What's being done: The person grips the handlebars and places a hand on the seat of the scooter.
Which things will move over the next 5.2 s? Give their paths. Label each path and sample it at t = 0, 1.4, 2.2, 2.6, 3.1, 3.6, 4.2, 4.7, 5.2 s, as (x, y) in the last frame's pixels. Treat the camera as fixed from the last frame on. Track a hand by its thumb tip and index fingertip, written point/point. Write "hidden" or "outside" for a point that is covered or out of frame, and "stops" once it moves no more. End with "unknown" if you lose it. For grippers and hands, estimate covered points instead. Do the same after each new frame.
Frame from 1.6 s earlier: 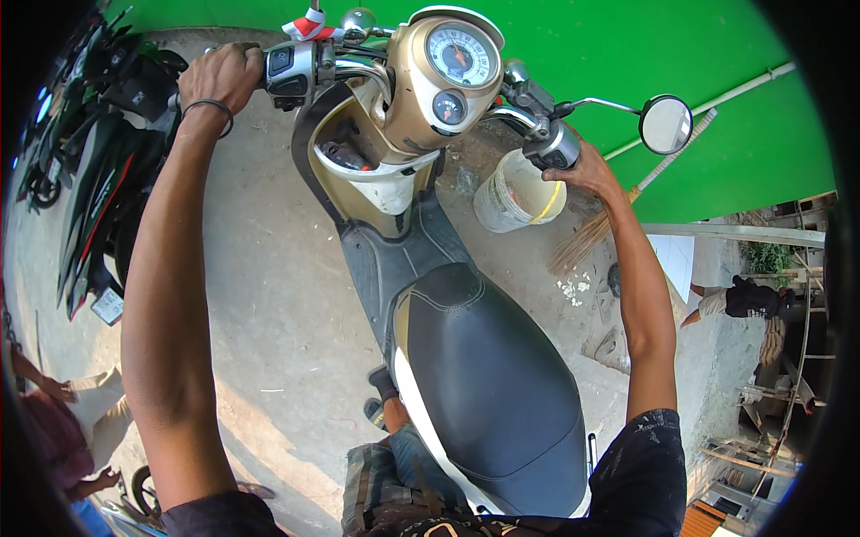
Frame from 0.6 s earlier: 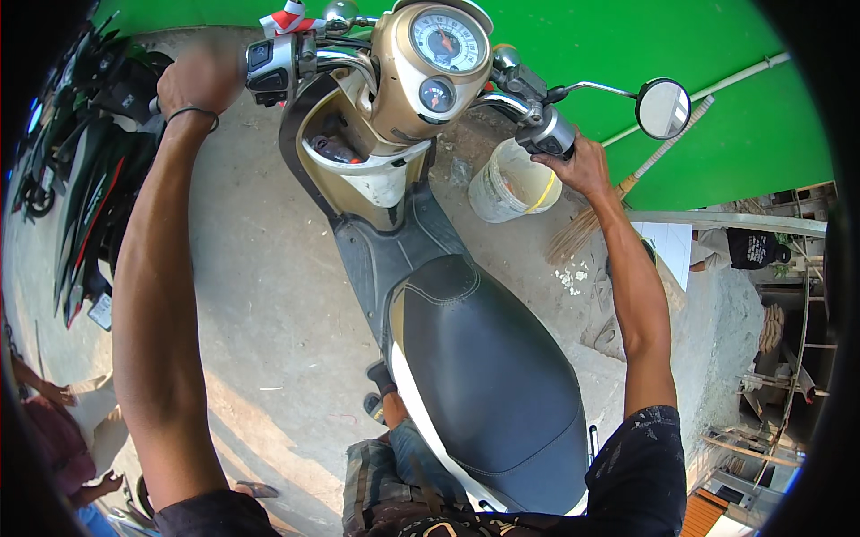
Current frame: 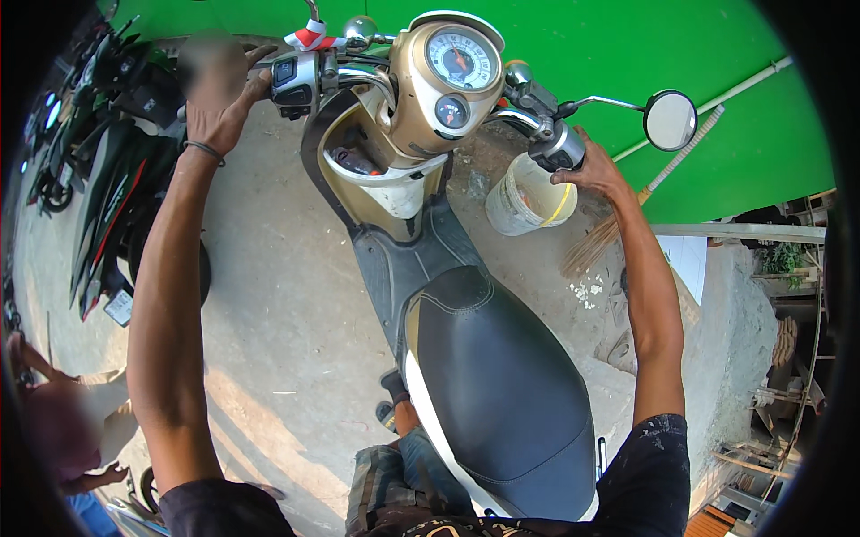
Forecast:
gold and white scooter: (446, 271) (454, 269) (447, 273) (440, 291) (468, 293) (449, 287) (452, 291) (444, 277) (444, 279)
left hand: (275, 80)/(258, 57) (248, 94)/(245, 77) (245, 88)/(246, 51) (481, 350)/(445, 317) unknown
right hand: (549, 183)/(570, 129) (539, 176)/(573, 138) (542, 175)/(573, 126) (549, 192)/(562, 184) (573, 173)/(582, 178) (565, 178)/(573, 180) (591, 209)/(599, 205) (565, 195)/(571, 185) (567, 191)/(575, 175)

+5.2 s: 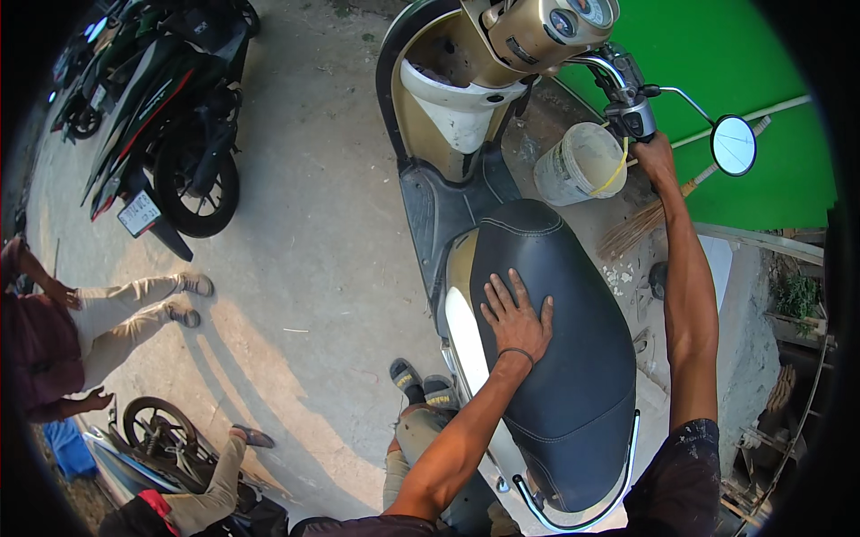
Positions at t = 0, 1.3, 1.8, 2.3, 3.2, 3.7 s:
right hand: (638, 144)/(644, 134) (635, 141)/(641, 132) (634, 138)/(639, 130) (633, 140)/(635, 129) (628, 137)/(630, 132) (630, 139)/(632, 123)

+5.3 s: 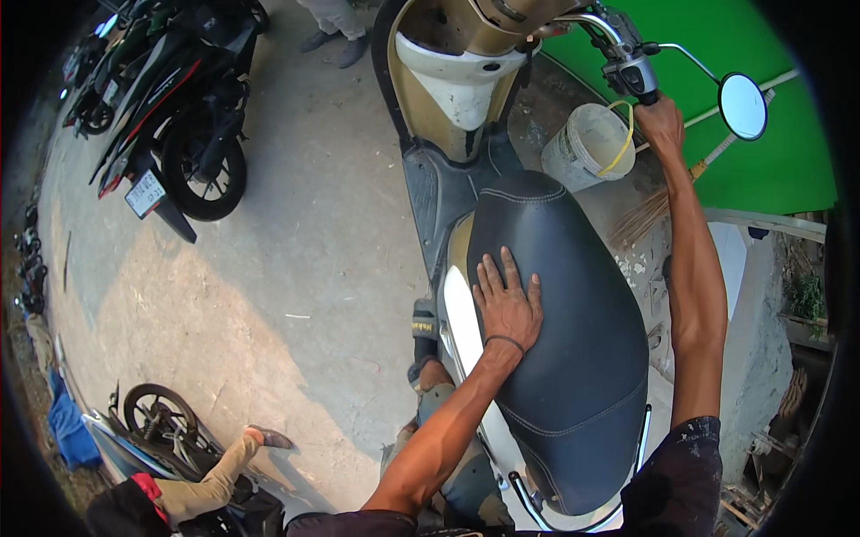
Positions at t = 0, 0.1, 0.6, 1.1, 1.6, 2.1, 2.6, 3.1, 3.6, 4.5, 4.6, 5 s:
gold and white scooter: (511, 180) (514, 173) (506, 168) (515, 128) (505, 128) (498, 136) (499, 137) (498, 140) (500, 139) (511, 125) (510, 123) (502, 111)
left hand: (529, 295)/(493, 270) (529, 267)/(496, 242) (516, 270)/(486, 248) outside outside outside outside outside outside outside outside outside
right hand: (623, 139)/(631, 130) (635, 95)/(641, 89) (594, 106)/(621, 91) (594, 105)/(621, 90) (613, 107)/(637, 109) (619, 105)/(651, 99) (622, 106)/(644, 101) (625, 111)/(646, 97) (635, 106)/(650, 77) (645, 110)/(648, 84) (644, 113)/(648, 86) (611, 119)/(631, 108)

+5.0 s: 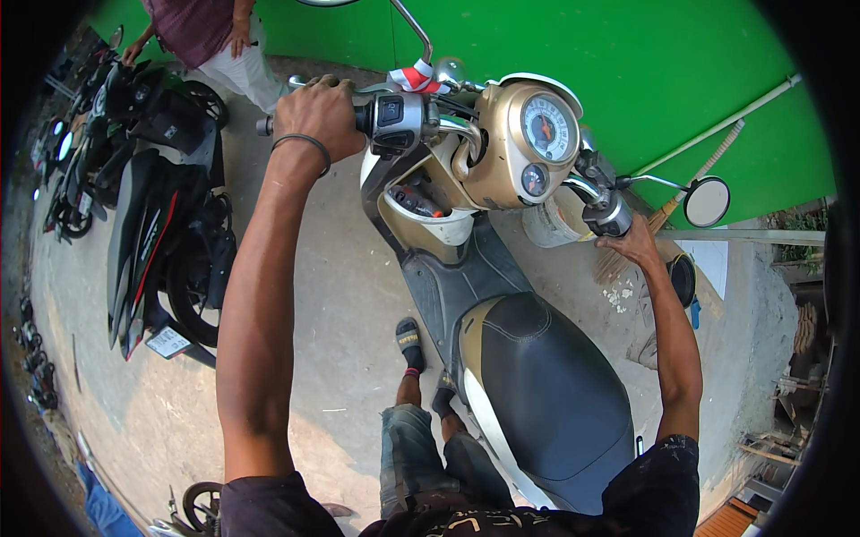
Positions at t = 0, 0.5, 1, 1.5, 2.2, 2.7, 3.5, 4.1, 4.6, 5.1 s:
left hand: (342, 128)/(344, 88) (336, 135)/(332, 110) (334, 136)/(327, 113) (330, 136)/(325, 111) (331, 136)/(326, 111) (336, 133)/(342, 89) (331, 128)/(328, 105) (330, 128)/(330, 105) (331, 130)/(343, 79) (330, 130)/(342, 85)
right hand: (595, 244)/(612, 216) (600, 225)/(623, 195) (596, 223)/(627, 182) (594, 223)/(625, 181) (598, 230)/(614, 179) (596, 232)/(614, 199) (596, 222)/(629, 195) (598, 227)/(617, 197) (597, 238)/(614, 180) (595, 233)/(612, 192)

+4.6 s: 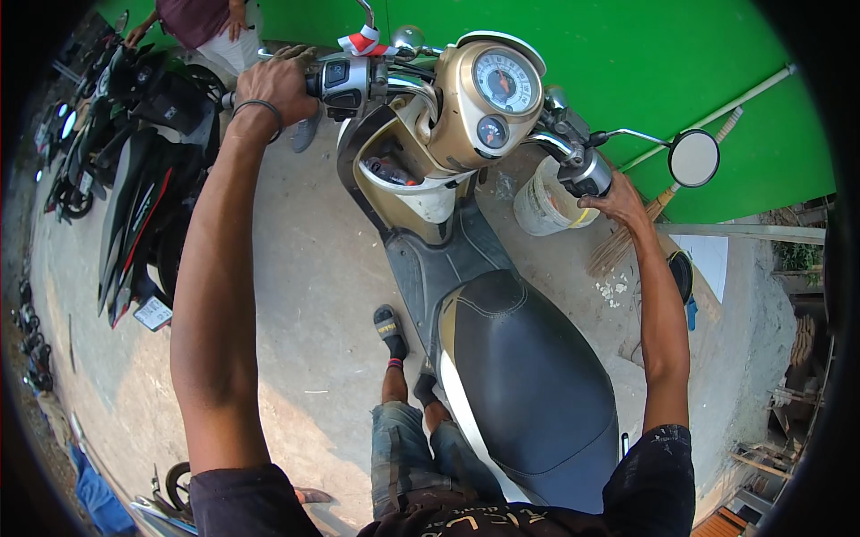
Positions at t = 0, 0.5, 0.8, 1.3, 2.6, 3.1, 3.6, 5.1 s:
left hand: (299, 94)/(314, 48) (299, 93)/(313, 54) (301, 92)/(304, 73) (302, 93)/(304, 72) (512, 331)/(476, 295) (529, 342)/(498, 314) unknown
right hand: (575, 209)/(596, 153) (573, 205)/(593, 166) (575, 199)/(600, 168) (575, 197)/(606, 166) (577, 213)/(592, 179) (588, 193)/(595, 184) stops

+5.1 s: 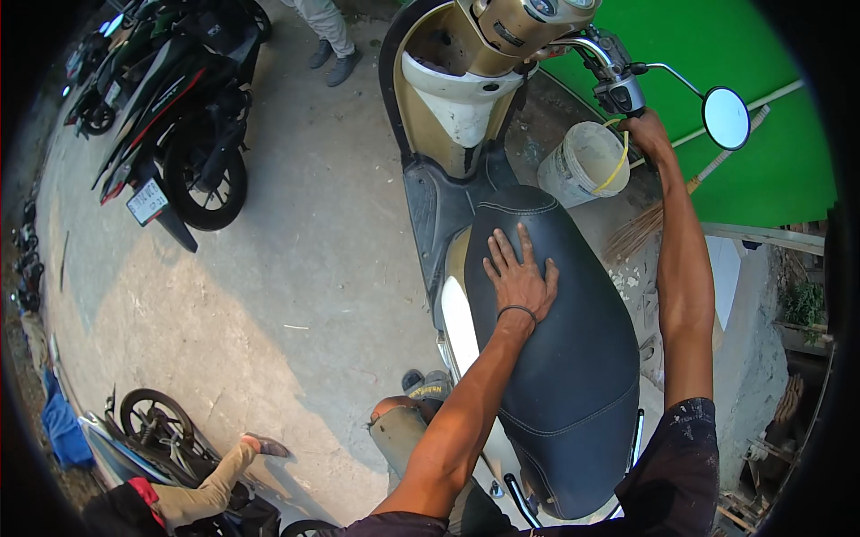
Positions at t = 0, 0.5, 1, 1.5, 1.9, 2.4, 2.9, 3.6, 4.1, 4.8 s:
gold and white scooter: (508, 193) (507, 195) (516, 194) (513, 191) (508, 188) (523, 154) (508, 143) (509, 152) stops
right hand: (623, 128)/(629, 124) (623, 127)/(630, 119) (636, 130)/(640, 125) (616, 114)/(628, 110) (599, 122)/(618, 109) (606, 134)/(625, 120) (608, 133)/(632, 133) (612, 126)/(644, 122) (614, 126)/(643, 118) (613, 133)/(629, 122)

